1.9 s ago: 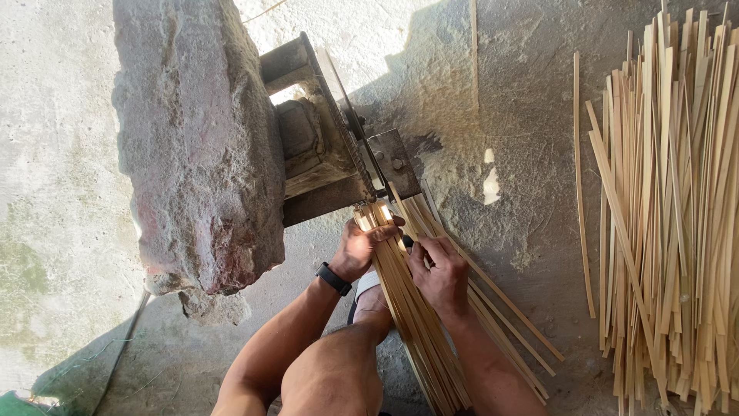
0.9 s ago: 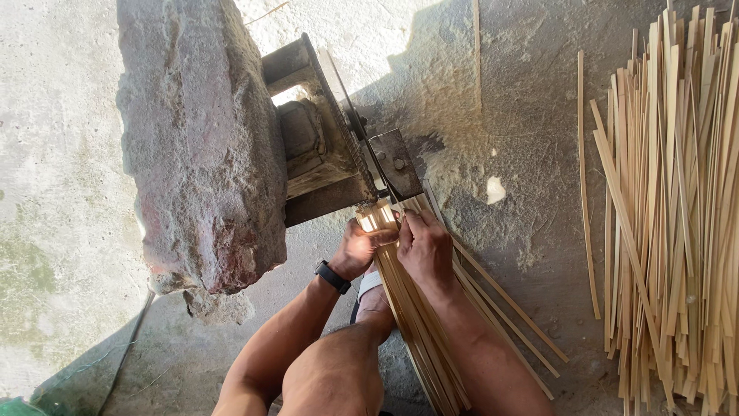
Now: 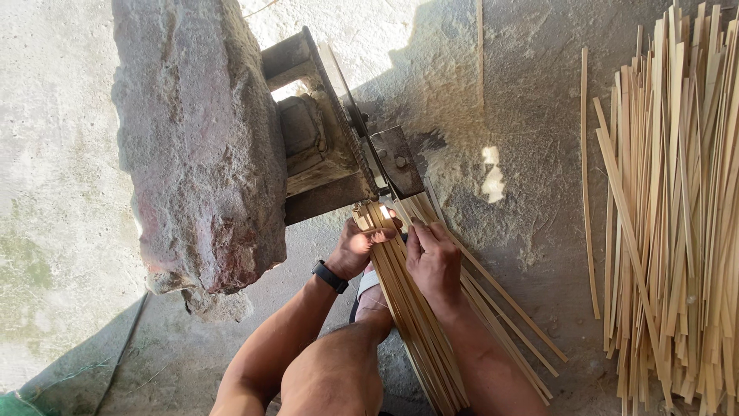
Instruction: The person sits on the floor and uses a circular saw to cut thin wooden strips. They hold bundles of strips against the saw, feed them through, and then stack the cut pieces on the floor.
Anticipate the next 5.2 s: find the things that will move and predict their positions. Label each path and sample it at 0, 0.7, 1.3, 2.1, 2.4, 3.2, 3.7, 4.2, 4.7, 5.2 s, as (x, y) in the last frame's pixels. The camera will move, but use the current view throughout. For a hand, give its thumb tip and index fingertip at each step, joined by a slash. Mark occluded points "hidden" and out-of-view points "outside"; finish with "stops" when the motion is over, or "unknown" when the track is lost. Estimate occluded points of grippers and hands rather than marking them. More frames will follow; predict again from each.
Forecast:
left hand: (388, 236)/(394, 220) (387, 233)/(394, 228) (393, 229)/(395, 222) (387, 230)/(389, 224) (381, 225)/(388, 216) (388, 229)/(397, 219) (382, 224)/(391, 230) (382, 222)/(389, 217) (392, 239)/(392, 231) (390, 226)/(394, 218)
right hand: (411, 230)/(414, 222) (414, 233)/(415, 225) (409, 256)/(411, 249) (397, 220)/(400, 213) (420, 259)/(430, 246) (418, 259)/(426, 245) (417, 235)/(420, 227) (424, 255)/(432, 240) (400, 214)/(402, 213) (416, 236)/(417, 229)

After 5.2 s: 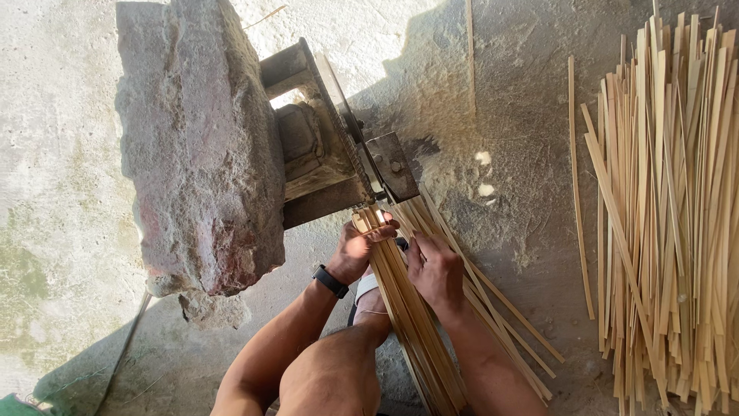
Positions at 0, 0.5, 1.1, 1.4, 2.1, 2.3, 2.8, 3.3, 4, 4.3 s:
right hand: (414, 241)/(415, 234) (418, 259)/(429, 245) (415, 249)/(418, 239) (401, 224)/(404, 216) (405, 228)/(406, 223) (399, 225)/(402, 224) (416, 258)/(416, 252) (396, 222)/(399, 217) (400, 225)/(402, 225) (411, 260)/(420, 248)

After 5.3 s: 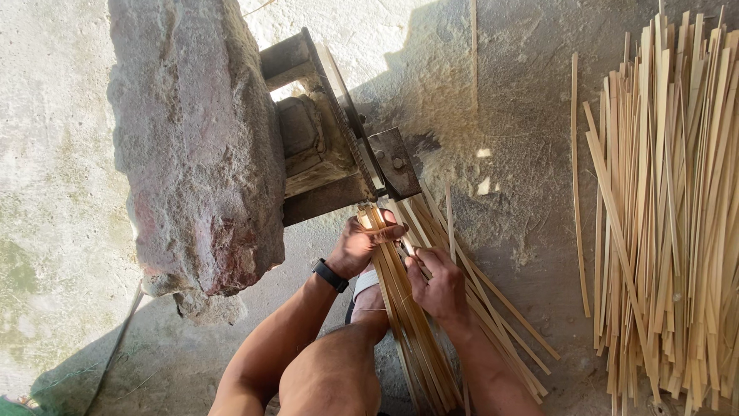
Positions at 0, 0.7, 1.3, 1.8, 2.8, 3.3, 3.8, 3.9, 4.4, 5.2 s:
right hand: (410, 258)/(415, 249) (416, 259)/(423, 245) (409, 230)/(411, 228) (408, 228)/(410, 220) (400, 222)/(404, 214) (416, 249)/(416, 240) (421, 246)/(422, 242) (420, 266)/(435, 249) (416, 252)/(417, 246) (412, 251)/(413, 245)

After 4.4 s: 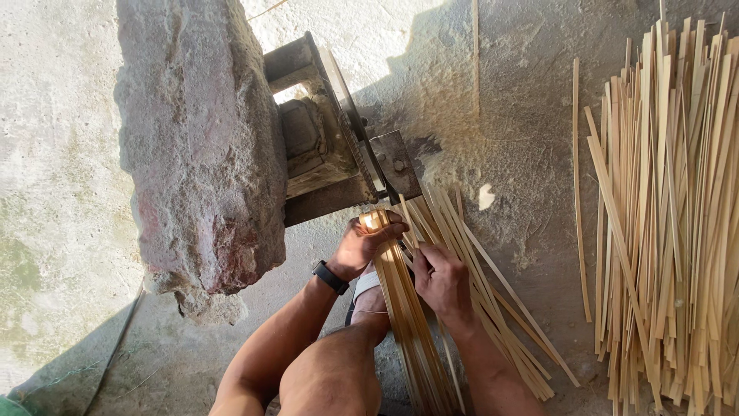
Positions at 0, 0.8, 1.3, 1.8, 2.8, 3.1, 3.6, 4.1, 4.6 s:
right hand: (418, 251)/(419, 245) (414, 250)/(414, 243) (423, 253)/(432, 239) (401, 218)/(403, 218) (423, 261)/(434, 241) (415, 239)/(417, 230) (425, 265)/(432, 248) (407, 223)/(409, 218) (416, 237)/(417, 230)

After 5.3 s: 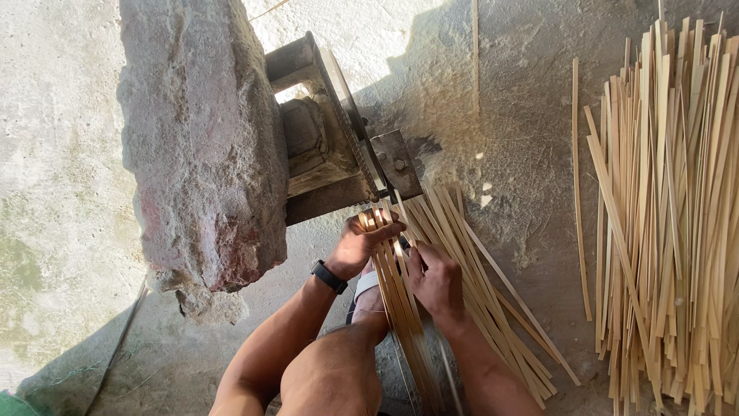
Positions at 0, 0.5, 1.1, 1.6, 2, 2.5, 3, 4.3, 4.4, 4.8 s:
bundle of thin wooden strips: (403, 312) (399, 312) (396, 311) (398, 311) (396, 312) (401, 305) (399, 306) (389, 285) (389, 285) (395, 287)
left hand: (395, 230)/(401, 227) (393, 231)/(394, 225) (392, 241)/(399, 232) (395, 232)/(401, 220) (390, 232)/(393, 226) (390, 249)/(396, 231) (399, 234)/(397, 225) (392, 227)/(398, 220) (393, 228)/(399, 222) (391, 239)/(400, 226)
right hand: (413, 248)/(411, 247) (421, 252)/(430, 238) (403, 225)/(406, 223) (413, 234)/(414, 231) (422, 244)/(424, 239) (407, 220)/(409, 214) (414, 254)/(413, 247) (416, 231)/(417, 228) (432, 252)/(434, 238) (413, 235)/(415, 225)

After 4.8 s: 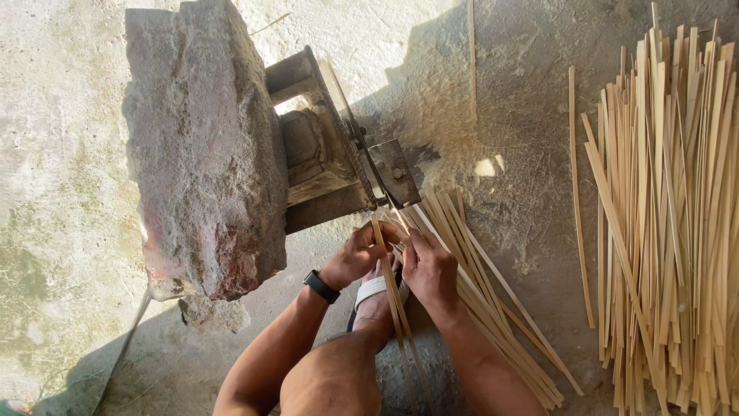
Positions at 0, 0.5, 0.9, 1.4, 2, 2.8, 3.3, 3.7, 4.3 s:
bundle of thin wooden strips: (393, 291) (402, 292) (410, 285) (416, 303) hidden hidden hidden hidden hidden
bunch of pale wooden strips: (477, 295) (477, 295) (477, 295) (477, 295) (477, 295) (475, 294) (474, 303) (564, 303) outside
left hand: (387, 243)/(396, 231) (388, 240)/(395, 233) (394, 244)/(401, 235) (394, 245)/(396, 240) (399, 229)/(406, 225) (447, 310)/(446, 318) (456, 298)/(460, 297) (570, 306)/(552, 283) outside
right hand: (409, 239)/(411, 230) (408, 271)/(412, 259) (413, 259)/(414, 255) (397, 218)/(404, 222) (414, 247)/(416, 240) (451, 324)/(501, 280) (461, 330)/(476, 304) (520, 333)/(533, 288) (615, 324)/(630, 264)

